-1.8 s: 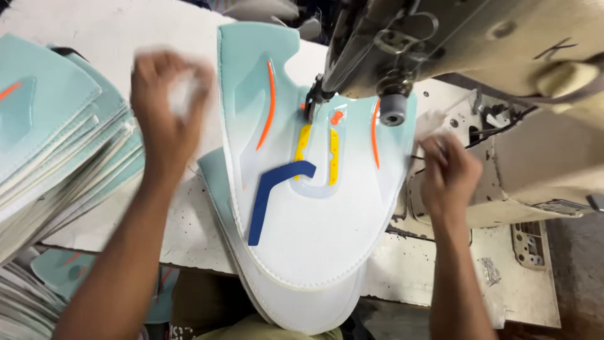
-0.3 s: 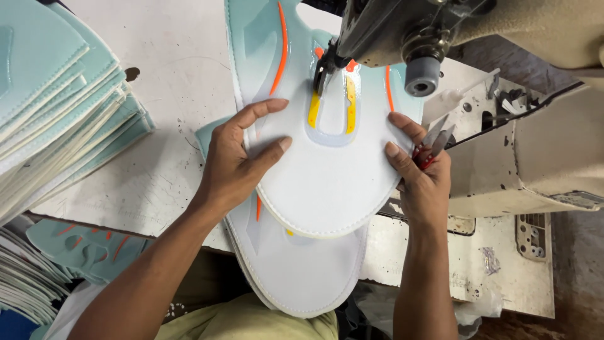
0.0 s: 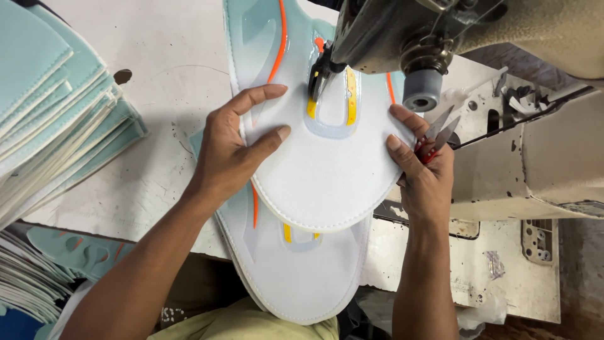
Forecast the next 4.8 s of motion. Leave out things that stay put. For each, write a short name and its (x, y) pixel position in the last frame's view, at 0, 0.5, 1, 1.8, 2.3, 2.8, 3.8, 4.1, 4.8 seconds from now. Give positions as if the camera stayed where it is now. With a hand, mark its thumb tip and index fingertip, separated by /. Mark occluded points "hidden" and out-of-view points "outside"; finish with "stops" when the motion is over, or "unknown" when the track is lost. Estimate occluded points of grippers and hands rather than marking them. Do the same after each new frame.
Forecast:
mint and white shoe upper: (330, 113) (338, 104) (342, 108) (343, 120) (325, 140) (324, 117) (323, 74) stops
mint and white shoe upper: (300, 255) (300, 255) (300, 255) (300, 255) (300, 255) (300, 255) (300, 255) (295, 258) (305, 323)
red-handled thread snips: (434, 142) (423, 157) (349, 208) (456, 80) (448, 199) (439, 189) (390, 225) (385, 235) (400, 234)
left hand: (287, 133)/(283, 92) (288, 102)/(292, 61) (295, 191)/(280, 137) (275, 111)/(285, 78) (247, 146)/(237, 91) (249, 97)/(244, 53) (227, 220)/(204, 187) (248, 246)/(213, 204) (249, 304)/(195, 244)
right hand: (392, 139)/(396, 111) (381, 152)/(383, 133) (326, 192)/(339, 162) (433, 93)/(450, 85) (402, 194)/(418, 163) (396, 176)/(417, 147) (374, 218)/(380, 211) (358, 227)/(383, 215) (374, 234)/(382, 218)

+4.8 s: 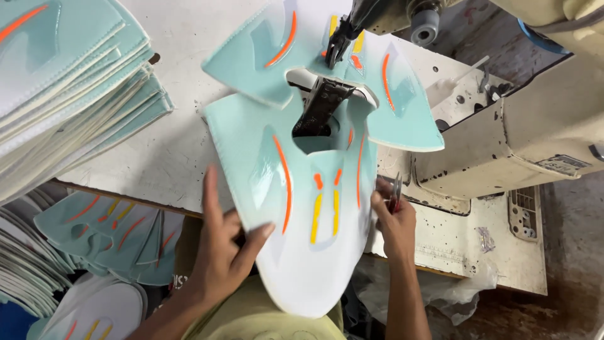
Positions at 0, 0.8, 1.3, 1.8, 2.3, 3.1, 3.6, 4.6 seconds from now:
mint and white shoe upper: (326, 47) (326, 47) (326, 47) (326, 47) (326, 47) outside outside hidden
mint and white shoe upper: (321, 222) (327, 145) (312, 125) (323, 102) (331, 98) (336, 95) (336, 95) (343, 72)
red-handled thread snips: (395, 196) (440, 193) (410, 162) (418, 127) (424, 114) (441, 72) (451, 47) (434, 88)
left hand: (266, 229)/(220, 173) (288, 105)/(291, 76) (274, 88)/(271, 64) (283, 62)/(279, 39) (283, 42)/(269, 7) outside outside (313, 92)/(309, 62)
right hand: (373, 196)/(379, 185) (412, 180)/(425, 177) (377, 151)/(386, 139) (386, 115)/(392, 109) (397, 107)/(396, 101) (378, 36)/(387, 15) (441, 42)/(449, 45) (398, 90)/(401, 74)

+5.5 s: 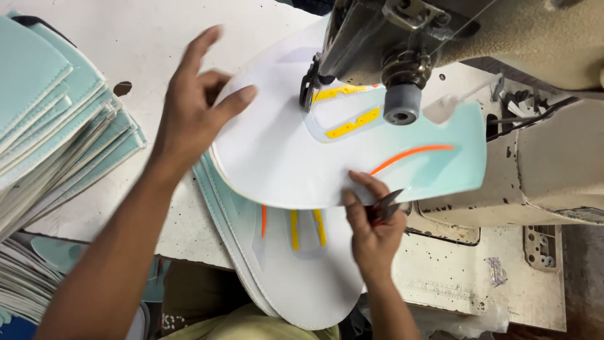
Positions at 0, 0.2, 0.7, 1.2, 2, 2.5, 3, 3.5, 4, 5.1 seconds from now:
mint and white shoe upper: (338, 113) (336, 119) (332, 121) (330, 143) (312, 120) (308, 105) (311, 53) stops
mint and white shoe upper: (307, 241) (307, 241) (307, 241) (307, 241) (307, 241) (307, 241) (301, 249) (287, 291) (283, 240) (309, 168)
red-handled thread snips: (382, 208) (354, 219) (478, 149) (462, 160) (433, 175) (440, 154) (384, 229) (408, 273) (418, 228) (429, 161)
left hand: (260, 106)/(234, 42) (276, 186)/(244, 129) (288, 155)/(280, 113) (266, 118)/(266, 58) (251, 106)/(245, 68) (226, 75)/(218, 50) (251, 249)/(229, 217) (234, 299)/(148, 264) (246, 179)/(224, 121) (261, 123)/(243, 78)
right hand: (346, 195)/(353, 176) (328, 203)/(336, 181) (445, 127)/(449, 121) (417, 162)/(426, 153) (393, 171)/(399, 149) (421, 148)/(404, 159) (359, 228)/(384, 210) (371, 271)/(393, 245) (378, 211)/(406, 187) (386, 152)/(401, 134)

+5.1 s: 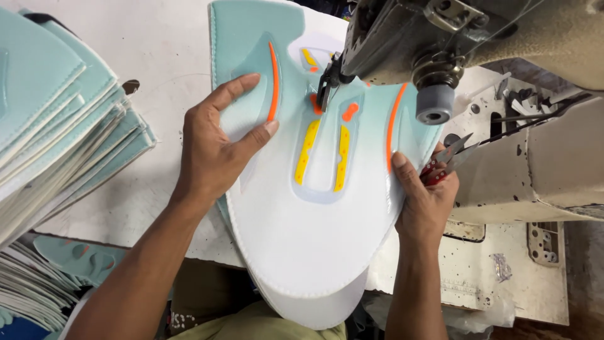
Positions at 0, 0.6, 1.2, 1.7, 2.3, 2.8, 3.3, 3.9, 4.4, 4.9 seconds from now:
mint and white shoe upper: (319, 52) (319, 52) outside outside hidden hidden hidden hidden hidden hidden
mint and white shoe upper: (321, 170) (336, 151) (328, 141) (328, 141) (344, 153) (340, 132) (347, 116) (353, 120) (353, 125) (351, 134)
red-handled thread snips: (442, 163) (448, 147) hidden hidden (460, 175) (447, 143) (449, 135) (388, 215) (379, 267) (457, 91)
left hand: (276, 126)/(257, 81) (264, 95)/(214, 46) outside outside (311, 200)/(304, 148) (308, 171)/(300, 124) (309, 147)/(309, 102) (272, 117)/(217, 48) (297, 163)/(285, 122) (281, 131)/(291, 92)
right hand: (399, 154)/(412, 136) (458, 148)/(448, 140) (384, 83)/(394, 74) (373, 78)/(374, 40) (440, 181)/(427, 146) (402, 150)/(406, 124) (406, 141)/(413, 123) (351, 204)/(362, 179) (361, 252)/(347, 238) (437, 103)/(440, 83)

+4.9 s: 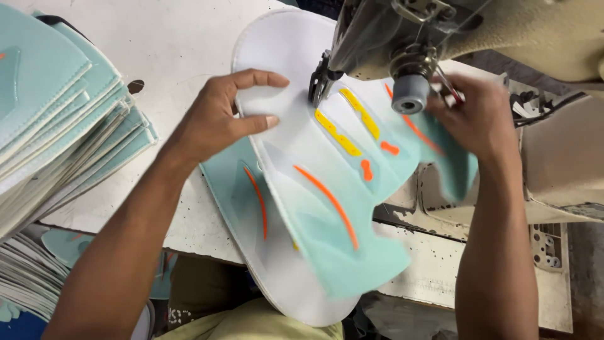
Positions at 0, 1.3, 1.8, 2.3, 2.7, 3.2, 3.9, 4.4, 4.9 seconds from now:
mint and white shoe upper: (342, 127) (318, 110) (311, 97) stops
mint and white shoe upper: (278, 241) (278, 241) (278, 241) (289, 257) (294, 273) outside (295, 223) (304, 192) (314, 161)
red-handled thread snips: (447, 90) (434, 173) (436, 170) (382, 247) (392, 242) (417, 312) (427, 220) (432, 189) (442, 153)
left hand: (273, 123)/(284, 86) (253, 104)/(244, 54) (191, 79)/(182, 60) (253, 253)/(235, 219) (257, 245)/(259, 205) outside (259, 167)/(257, 138) (265, 141)/(259, 113) (273, 107)/(268, 81)
right hand: (428, 101)/(431, 82) (391, 164)/(414, 139) (412, 171)/(406, 183) (355, 241)/(367, 223) (367, 240)/(370, 229) (381, 309)/(385, 263) (383, 200)/(399, 186) (388, 174)/(393, 169) (395, 142)/(399, 140)

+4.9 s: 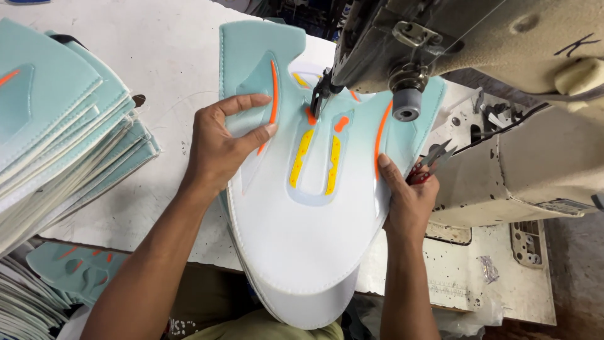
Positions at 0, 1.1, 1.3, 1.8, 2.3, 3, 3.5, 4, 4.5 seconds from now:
mint and white shoe upper: (311, 71) (298, 38) outside outside hidden hidden hidden hidden hidden
mint and white shoe upper: (313, 177) (319, 154) (319, 154) (319, 154) (318, 171) (322, 144) (327, 128) (329, 129) (333, 134)
red-handled thread snips: (427, 165) (369, 104) (377, 115) (399, 145) (425, 179) (421, 153) (424, 135) (395, 200) (327, 235)
left hand: (274, 129)/(267, 105) (244, 35)/(254, 33) (266, 14)/outside outside (266, 201)/(253, 139) (285, 179)/(280, 135) (291, 154)/(290, 115) (284, 119)/(289, 77) (298, 192)/(282, 147)
right hand: (385, 156)/(388, 154) (367, 113)/(391, 130) (367, 94)/(382, 101) (371, 83)/(366, 65) (425, 195)/(397, 161) (380, 159)/(382, 135) (383, 141)/(385, 121) (358, 193)/(363, 168) (306, 213)/(321, 184)

